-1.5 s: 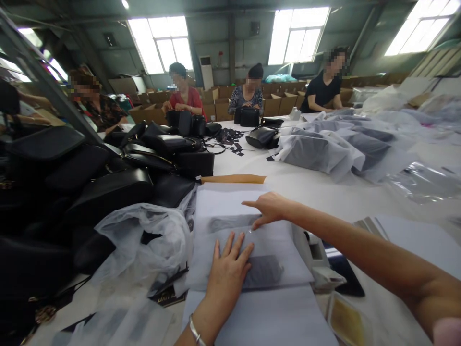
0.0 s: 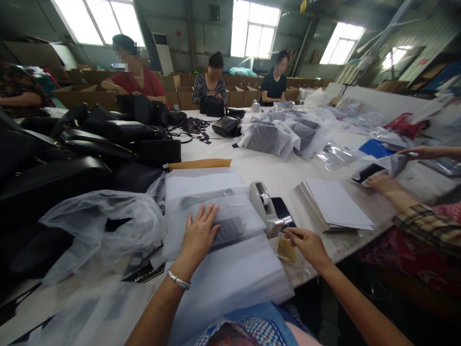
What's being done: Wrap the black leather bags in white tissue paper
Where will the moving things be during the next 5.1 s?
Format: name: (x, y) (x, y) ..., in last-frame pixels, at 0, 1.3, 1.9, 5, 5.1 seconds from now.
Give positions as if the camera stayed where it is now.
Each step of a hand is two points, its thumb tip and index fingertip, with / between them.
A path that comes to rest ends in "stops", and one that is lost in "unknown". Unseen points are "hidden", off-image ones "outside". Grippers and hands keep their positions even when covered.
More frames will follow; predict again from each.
black bag wrapped in white tissue: (215, 219) (210, 216) (209, 198) hidden hidden
black leather bag with gold zippers: hidden hidden hidden outside (67, 265)
strip of clear tape: (281, 229) (204, 195) (217, 187) hidden hidden
left hand: (216, 225)/(218, 207) (189, 217)/(187, 199) (177, 209)/(175, 197) outside (5, 326)/(4, 274)
right hand: (285, 232)/(283, 232) (203, 188)/(208, 186) (218, 221)/(204, 200) unknown

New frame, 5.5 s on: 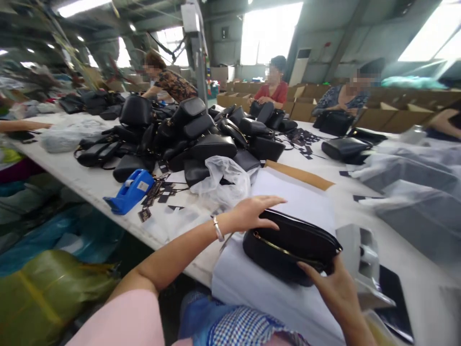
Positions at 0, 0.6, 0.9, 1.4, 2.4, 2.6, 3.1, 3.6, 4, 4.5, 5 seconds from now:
black leather bag with gold zippers: (290, 246) (297, 244) (298, 247) stops
small white tissue piece: (180, 223) (180, 223) (180, 223) (193, 225) (290, 292) (319, 309) (285, 285) (274, 274) (276, 273) (266, 265) (259, 262)
left hand: (279, 228)/(287, 207) (258, 242)/(256, 234) (264, 260)/(261, 245) (207, 233)/(204, 218) (262, 250)/(257, 244) (263, 252)/(256, 244) (260, 262)/(259, 258) (254, 254)/(255, 248) (261, 261)/(259, 257) (259, 263)/(259, 256) (244, 265)/(258, 249)
right hand: (301, 260)/(318, 247) (336, 279)/(357, 271) (281, 279)/(274, 265) (261, 258)/(256, 251) (278, 283)/(270, 284) (308, 304)/(303, 309) (272, 262)/(265, 256) (268, 259)/(265, 255) (290, 268)/(268, 263) (264, 260)/(261, 261) (258, 256)/(258, 273)

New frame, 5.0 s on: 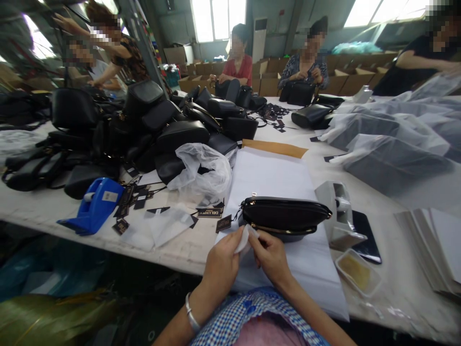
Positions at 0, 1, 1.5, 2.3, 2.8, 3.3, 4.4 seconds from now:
strip of clear tape: hidden hidden hidden (363, 232) (354, 242) (290, 252) (254, 241)
left hand: (237, 246)/(247, 226) (244, 244)/(244, 228) (254, 244)/(249, 242) (256, 244)/(250, 244) (256, 244)/(249, 244) (254, 243)/(249, 242) (254, 248)/(252, 230)
right hand: (249, 233)/(252, 249) (251, 234)/(255, 252) (276, 232)/(274, 245) (385, 230)/(370, 230) (356, 243)/(350, 249) (294, 258)/(287, 260) (257, 245)/(251, 246)

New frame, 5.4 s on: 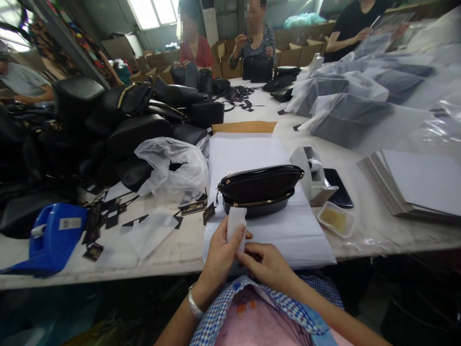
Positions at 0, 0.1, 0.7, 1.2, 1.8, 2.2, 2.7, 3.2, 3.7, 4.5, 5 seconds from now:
small white tissue piece: (236, 229) (237, 230) (234, 235) (234, 233) (234, 233) (236, 232) (235, 234) (237, 235) (237, 233) (228, 226) (222, 216)
strip of clear tape: hidden hidden hidden (324, 173) (327, 196) (278, 244) (240, 245) hidden hidden hidden hidden
left hand: (244, 226)/(244, 225) (243, 226)/(244, 225) (235, 246)/(236, 246) (235, 245)/(235, 244) (236, 244)/(235, 244) (237, 243)/(236, 243) (235, 245)/(237, 244) (238, 248)/(238, 244) (237, 245)/(228, 232) (221, 237)/(214, 221) (222, 222)/(218, 192)
right hand: (236, 254)/(241, 267) (237, 253)/(241, 268) (286, 222)/(283, 225) (329, 178)/(326, 179) (330, 197)/(329, 201) (283, 244)/(280, 247) (244, 246)/(244, 259) (247, 246)/(239, 242) (246, 236)/(238, 230) (278, 212)/(277, 200) (281, 195)/(270, 168)

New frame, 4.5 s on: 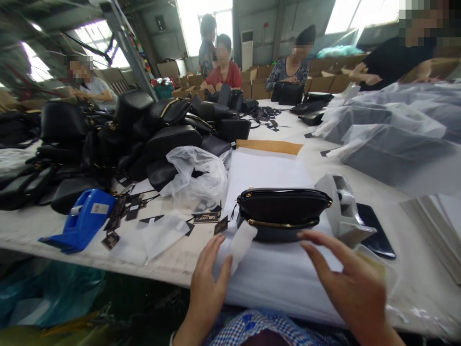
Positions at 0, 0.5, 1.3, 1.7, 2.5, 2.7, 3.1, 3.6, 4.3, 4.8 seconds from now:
black leather bag with gold zippers: (282, 213) (281, 218) (269, 193) (277, 190) (271, 194) (271, 195) (270, 195) stops
small white tissue piece: (241, 246) (235, 233) hidden hidden (225, 208) stops
left hand: (231, 257)/(226, 237) (234, 240)/(234, 207) (221, 207)/(243, 193) (270, 211)/(271, 191) (261, 214)/(271, 196) (262, 215)/(270, 196) (263, 215)/(270, 196) (264, 214)/(270, 196) (264, 213)/(270, 195) (271, 215)/(271, 195)
right hand: (300, 244)/(300, 230) (304, 224)/(294, 192) (302, 213)/(279, 201) (338, 222)/(326, 207) (286, 162)/(289, 158) (286, 160)/(288, 158) (285, 160)/(288, 159) (293, 159)/(296, 158) (298, 157)/(296, 152) (356, 272)/(356, 253)

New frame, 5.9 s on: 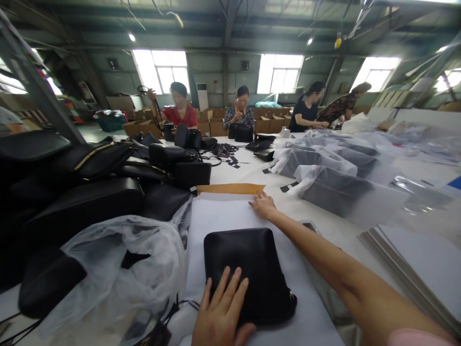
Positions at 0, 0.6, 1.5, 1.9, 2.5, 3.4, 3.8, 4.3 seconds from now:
black leather bag with gold zippers: (246, 274) (247, 276) (248, 288) (247, 279) (247, 291) (253, 290) (248, 286) (246, 276)
large white tissue sheet: (246, 279) (247, 275) (246, 264) (241, 256) (248, 319) (252, 284) (247, 275) (246, 267)
left hand: (243, 313)/(247, 280) (244, 315)/(246, 279) (233, 283)/(236, 283) (240, 306)/(251, 284) (245, 329)/(249, 295) (250, 338)/(247, 307) (235, 295)/(237, 290) (226, 278)/(232, 270)
right hand: (250, 202)/(252, 199) (257, 200)/(255, 201) (280, 274)/(266, 272) (289, 295)/(277, 291) outside (280, 293)/(276, 294) (271, 299)/(267, 286) (273, 268)/(270, 268)

